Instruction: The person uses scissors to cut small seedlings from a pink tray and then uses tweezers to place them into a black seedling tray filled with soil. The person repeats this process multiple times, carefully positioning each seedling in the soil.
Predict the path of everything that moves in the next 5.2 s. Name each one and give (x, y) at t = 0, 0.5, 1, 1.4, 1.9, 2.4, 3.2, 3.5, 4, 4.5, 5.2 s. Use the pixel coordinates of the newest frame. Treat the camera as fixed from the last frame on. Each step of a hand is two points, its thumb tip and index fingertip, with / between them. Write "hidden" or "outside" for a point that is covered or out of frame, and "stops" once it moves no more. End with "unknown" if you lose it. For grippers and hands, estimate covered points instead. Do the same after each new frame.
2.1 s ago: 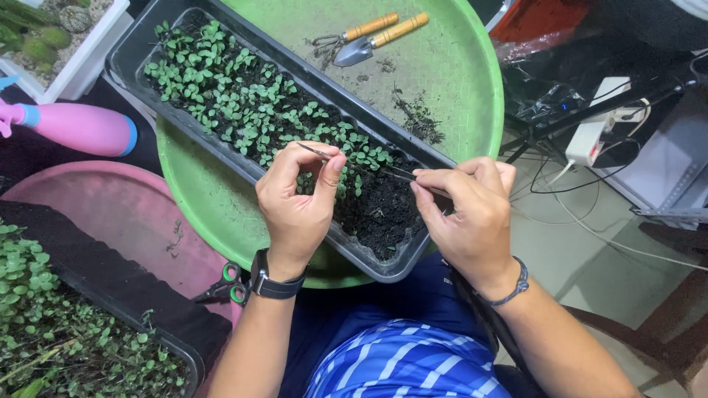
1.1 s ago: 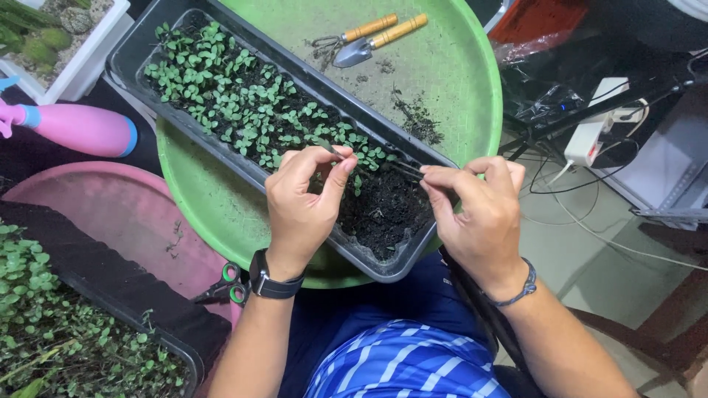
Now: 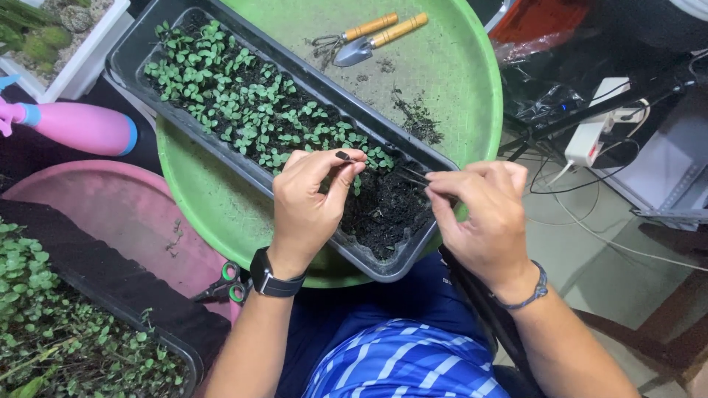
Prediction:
metal tweezers: (436, 182) (443, 187) (445, 184) (447, 179) (467, 163) (448, 144) (471, 184) (484, 159) (507, 115) (442, 137) (462, 145)
thin seedling with a dark leaf: (348, 159) (347, 163) (366, 167) (385, 165) (389, 165) (388, 165) (384, 163) (380, 160) (373, 155) stops
left hand: (360, 159)/(363, 156) (362, 168)/(361, 163) (373, 167)/(378, 167) (386, 165)/(391, 165) (391, 168)/(391, 164) (391, 168)/(388, 165) (388, 168)/(389, 165) (385, 164)/(388, 162) stops
right hand: (433, 184)/(433, 191) (442, 185)/(443, 187) (446, 183)/(447, 183) (449, 177)/(456, 166) (472, 166)/(483, 149) (454, 143)/(461, 130) (539, 130)/(540, 127) (444, 174)/(439, 174) (503, 117)/(513, 113) (437, 138)/(442, 132) (471, 137)/(472, 134)

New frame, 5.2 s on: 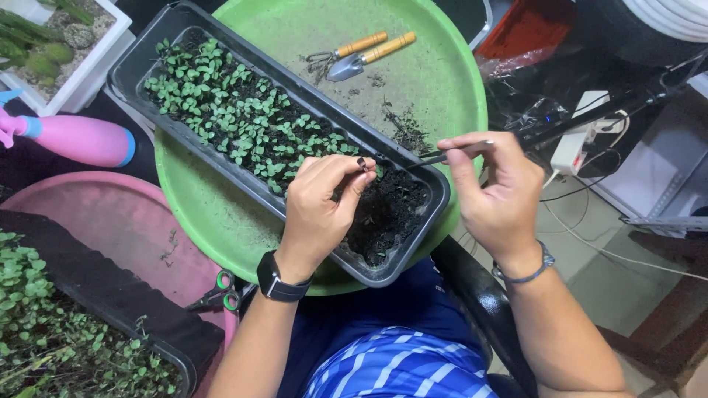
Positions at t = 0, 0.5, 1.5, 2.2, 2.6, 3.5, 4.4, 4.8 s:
metal tweezers: (448, 155) (425, 156) stops
thin seedling with a dark leaf: (364, 165) (378, 175) (380, 183) (391, 181) (388, 183) (365, 183) (357, 190) (356, 185)
left hand: (372, 170)/(375, 168) (384, 178)/(384, 175) (307, 173)/(311, 169) stops
right hand: (456, 147)/(457, 144) (413, 176)/(418, 164) (386, 180)/(379, 180) (399, 186)/(394, 180) (394, 186)/(385, 183) (371, 180)/(365, 183) (360, 188)/(365, 187) (357, 181)/(364, 178)

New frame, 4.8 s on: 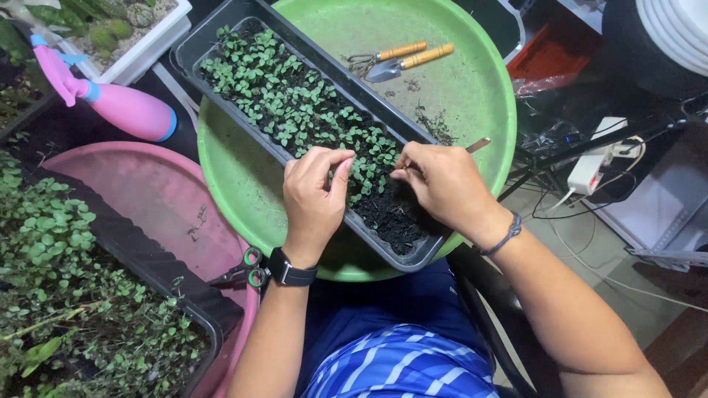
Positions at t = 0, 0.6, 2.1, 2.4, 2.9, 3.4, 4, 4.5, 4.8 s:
left hand: (349, 158)/(354, 155) (350, 158)/(355, 154) (351, 164)/(357, 154) (351, 164)/(357, 153) (351, 164)/(357, 155) (355, 164)/(362, 152) (349, 162)/(362, 155) (341, 167)/(351, 163) (333, 170)/(347, 165)
right hand: (393, 172)/(401, 170) (393, 178)/(398, 178) (400, 176)/(402, 174) (395, 182)/(406, 177) (395, 180)/(401, 177) (350, 275)/(360, 249) (443, 168)/(446, 151) (498, 154)/(509, 120) (457, 157)/(458, 151)

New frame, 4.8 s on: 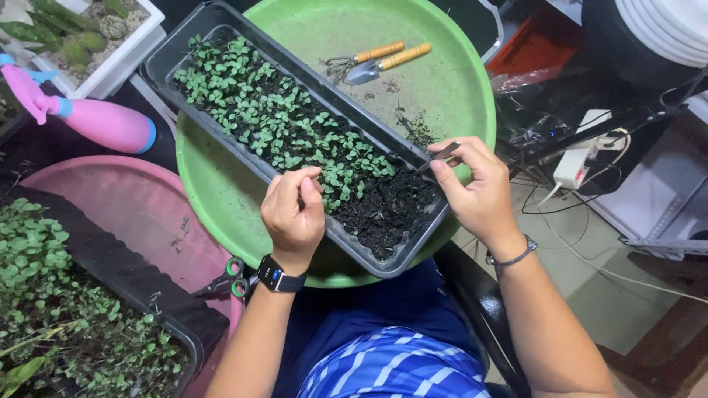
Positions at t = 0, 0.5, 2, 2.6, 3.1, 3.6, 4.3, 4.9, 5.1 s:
green and black scissors: (222, 283) (222, 283) (242, 276) (231, 242) (196, 249) (199, 252) (193, 263) (195, 276) (191, 297)
left hand: (306, 178)/(321, 172) (305, 176)/(318, 165) outside (126, 353)/(100, 335) (85, 363)/(110, 348) (120, 323)/(100, 319) (62, 353)/(51, 340) (52, 374)/(23, 367) (27, 384)/outside
right hand: (432, 159)/(433, 154) (443, 152)/(445, 134) (245, 278)/(246, 269) (231, 282)/(233, 253) (196, 289)/(194, 262) (198, 289)/(197, 261) (196, 299)/(189, 273) (229, 294)/(199, 267) (226, 304)/(191, 280)

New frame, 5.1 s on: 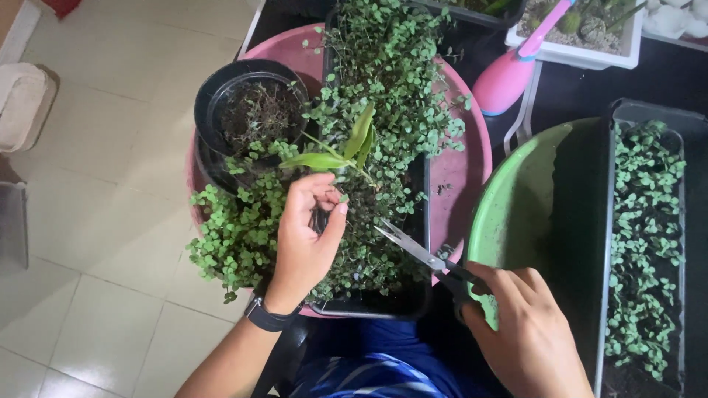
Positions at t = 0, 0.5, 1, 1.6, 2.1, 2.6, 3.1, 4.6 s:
green and black scissors: (439, 265) (419, 259) (425, 259) (415, 248) (408, 243) (472, 246) (457, 277) (515, 307)
small green seedling cuttings: hidden hidden (346, 222) (352, 194) (356, 195) (361, 199) (450, 256) outside
left hand: (343, 206)/(333, 180) (367, 234)/(371, 186) (355, 231)/(353, 180) (359, 203)/(369, 176) (363, 204)/(372, 177) (360, 199)/(360, 201) (462, 256)/(470, 254) outside
right hand: (469, 311)/(469, 267) (447, 297)/(449, 257) (453, 303)/(456, 258) (444, 284)/(446, 250) (438, 281)/(441, 250) (477, 289)/(490, 262) (475, 262)/(470, 254) outside

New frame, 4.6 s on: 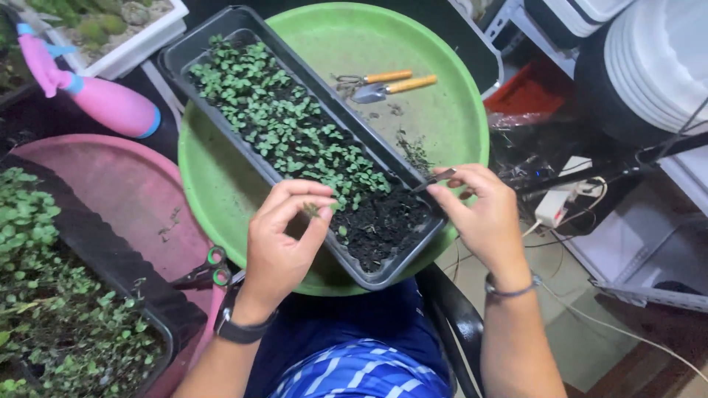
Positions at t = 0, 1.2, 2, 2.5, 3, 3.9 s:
metal tweezers: (434, 180) (474, 195) (457, 195) (453, 196) (450, 196) (445, 199)
small green seedling cuttings: (319, 209) (380, 184) (388, 189) (399, 202) (397, 201) (398, 190)
left hand: (328, 207)/(334, 204) (373, 195)/(370, 199) (393, 201)/(387, 205) (401, 213)/(401, 215) (399, 211)/(401, 213) (383, 202)/(395, 192)
right hand: (430, 188)/(436, 174) (487, 192)/(487, 189) (466, 192)/(464, 189) (457, 191)/(457, 189) (453, 193)/(453, 191) (452, 191)/(452, 194)

